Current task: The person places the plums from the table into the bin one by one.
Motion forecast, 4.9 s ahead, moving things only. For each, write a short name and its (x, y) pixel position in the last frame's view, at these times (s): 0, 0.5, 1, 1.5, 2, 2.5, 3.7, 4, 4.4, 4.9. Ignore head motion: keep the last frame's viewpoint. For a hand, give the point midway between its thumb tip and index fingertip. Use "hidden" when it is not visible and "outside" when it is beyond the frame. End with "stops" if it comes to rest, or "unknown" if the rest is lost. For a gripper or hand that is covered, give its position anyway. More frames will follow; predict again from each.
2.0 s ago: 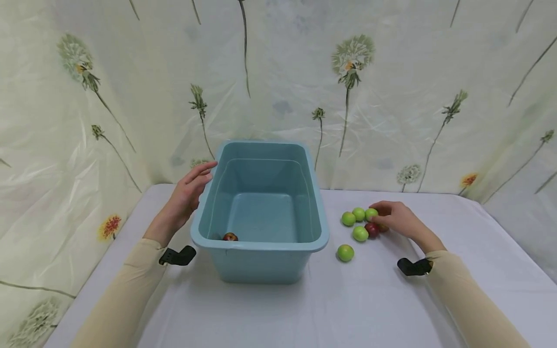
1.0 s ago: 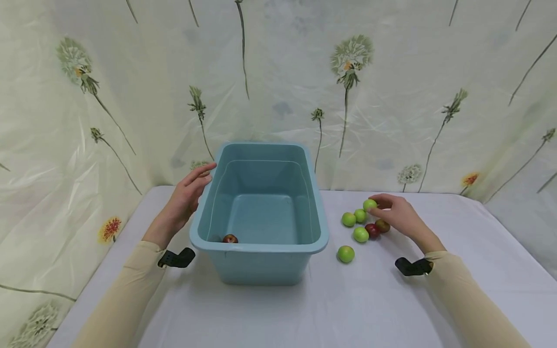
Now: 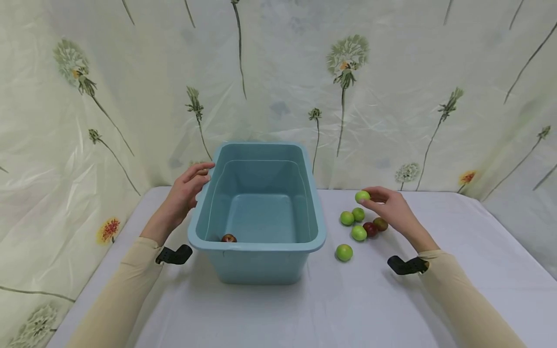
green plum: (362, 197) (356, 193) (348, 187) (340, 179) (334, 168) (326, 159) (279, 161) (267, 171) (262, 173) (261, 179)
right hand: (368, 196) (364, 190) (355, 184) (348, 176) (344, 166) (336, 158) (293, 163) (282, 173) (277, 175) (276, 181)

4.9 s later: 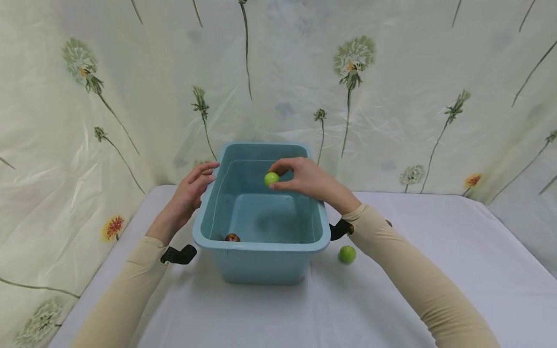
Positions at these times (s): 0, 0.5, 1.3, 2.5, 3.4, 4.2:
green plum: (272, 180) (264, 208) stops
right hand: (280, 182) (282, 181) (297, 175) (340, 174) (361, 189) (368, 205)

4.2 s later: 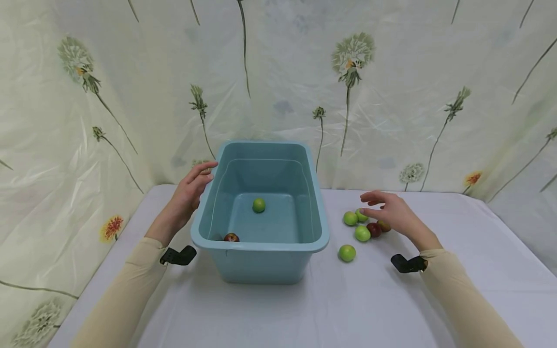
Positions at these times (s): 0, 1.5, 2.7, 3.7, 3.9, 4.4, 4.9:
green plum: (361, 216) (361, 212) (353, 204) (338, 188) (337, 182) (334, 169) (325, 161)
right hand: (367, 203) (367, 211) (359, 202) (345, 185) (345, 180) (344, 167) (334, 161)

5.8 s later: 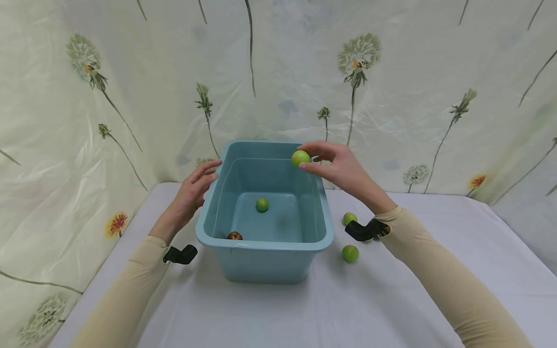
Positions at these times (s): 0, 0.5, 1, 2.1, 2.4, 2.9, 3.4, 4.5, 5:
green plum: (301, 159) (287, 162) (277, 172) (278, 211) stops
right hand: (311, 159) (296, 164) (284, 174) (284, 179) (292, 172) (316, 164) (337, 170) (356, 212) (361, 234)

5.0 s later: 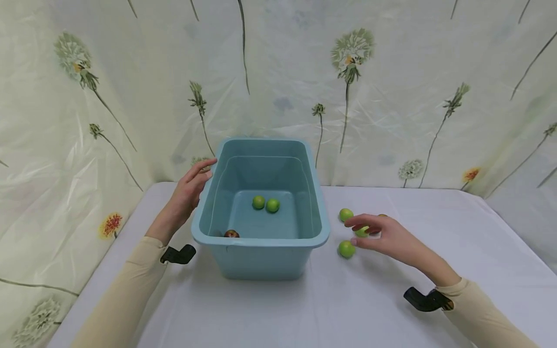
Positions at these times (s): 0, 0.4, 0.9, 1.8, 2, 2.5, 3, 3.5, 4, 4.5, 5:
green plum: (346, 249) (346, 249) (348, 250) (349, 242) (348, 237) (345, 229) (342, 220) (342, 207) (341, 191) (341, 174) (334, 161)
right hand: (356, 230) (356, 242) (355, 247) (356, 239) (355, 235) (353, 227) (350, 218) (350, 206) (350, 190) (351, 175) (344, 162)

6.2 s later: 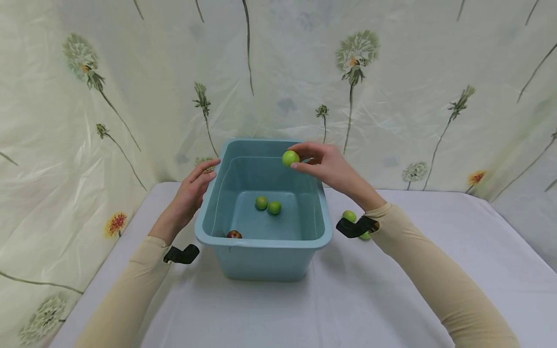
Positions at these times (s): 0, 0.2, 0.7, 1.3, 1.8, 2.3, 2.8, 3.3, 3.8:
green plum: (291, 159) (286, 161) (277, 170) (275, 178) (274, 236) hidden hidden hidden hidden
right hand: (301, 159) (296, 162) (286, 171) (284, 179) (285, 177) (290, 172) (307, 162) (326, 163) (342, 176)

